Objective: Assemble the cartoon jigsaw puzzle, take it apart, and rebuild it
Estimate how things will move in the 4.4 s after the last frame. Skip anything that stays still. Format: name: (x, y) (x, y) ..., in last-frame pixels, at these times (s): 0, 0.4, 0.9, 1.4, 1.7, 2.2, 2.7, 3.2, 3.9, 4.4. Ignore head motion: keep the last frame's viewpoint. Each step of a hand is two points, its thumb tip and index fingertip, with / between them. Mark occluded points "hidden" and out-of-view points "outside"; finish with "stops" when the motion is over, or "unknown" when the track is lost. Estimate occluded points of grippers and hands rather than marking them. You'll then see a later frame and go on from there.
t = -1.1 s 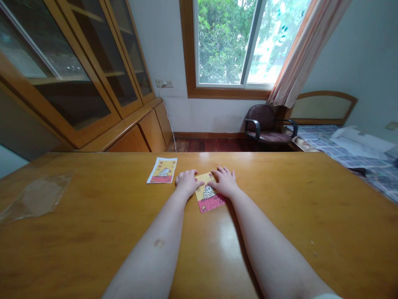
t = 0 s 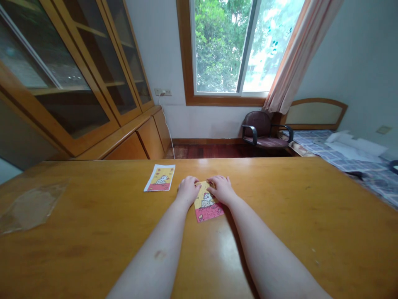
left hand: (200, 185)/(199, 184) (200, 185)/(200, 186) (200, 182)/(201, 184) (200, 180)/(201, 181) (202, 179)/(204, 180) stops
right hand: (208, 189)/(207, 181) (206, 191)/(207, 183) (208, 187)/(209, 178) (207, 189)/(206, 180) (207, 186)/(206, 182) (208, 181)/(207, 179) stops

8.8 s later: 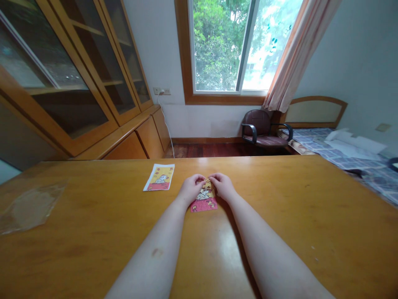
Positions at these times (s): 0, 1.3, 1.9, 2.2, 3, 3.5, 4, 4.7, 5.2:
yellow and pink cartoon jigsaw puzzle: (205, 194) (204, 196) (204, 196) (203, 195) (202, 195) (208, 190) (207, 191) (207, 189) (206, 187)
left hand: (205, 182)/(205, 181) (203, 182)/(205, 181) (206, 182)/(206, 185) (200, 180)/(201, 181) (197, 178)/(198, 180) (209, 190)/(208, 184) (206, 185)/(206, 182) (206, 183)/(205, 184) (204, 179)/(204, 180)

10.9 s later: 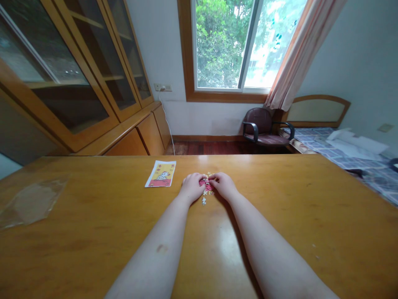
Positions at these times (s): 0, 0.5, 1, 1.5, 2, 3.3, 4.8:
left hand: (204, 184)/(207, 178) (205, 179)/(208, 178) (207, 179)/(210, 178) (202, 176)/(206, 176) (205, 178)/(207, 174) (207, 179)/(211, 175) (194, 180)/(198, 176)

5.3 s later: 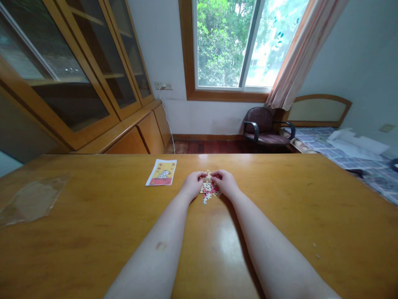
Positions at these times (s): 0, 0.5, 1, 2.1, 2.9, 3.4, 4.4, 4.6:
yellow and pink cartoon jigsaw puzzle: (208, 187) (205, 188) (205, 187) (205, 183) (203, 190) (206, 192) (208, 195) (208, 196)
left hand: (204, 179)/(208, 176) (197, 171)/(201, 170) (197, 170)/(200, 170) (187, 167)/(192, 168) (194, 169)/(198, 171) (195, 170)/(199, 171) (205, 178)/(206, 171) (205, 180)/(206, 171)
right hand: (212, 178)/(211, 177) (207, 182)/(206, 176) (202, 194)/(200, 187) (197, 200)/(194, 188) (203, 188)/(206, 188) (207, 175)/(210, 180) (208, 179)/(207, 172) (207, 181)/(204, 177)

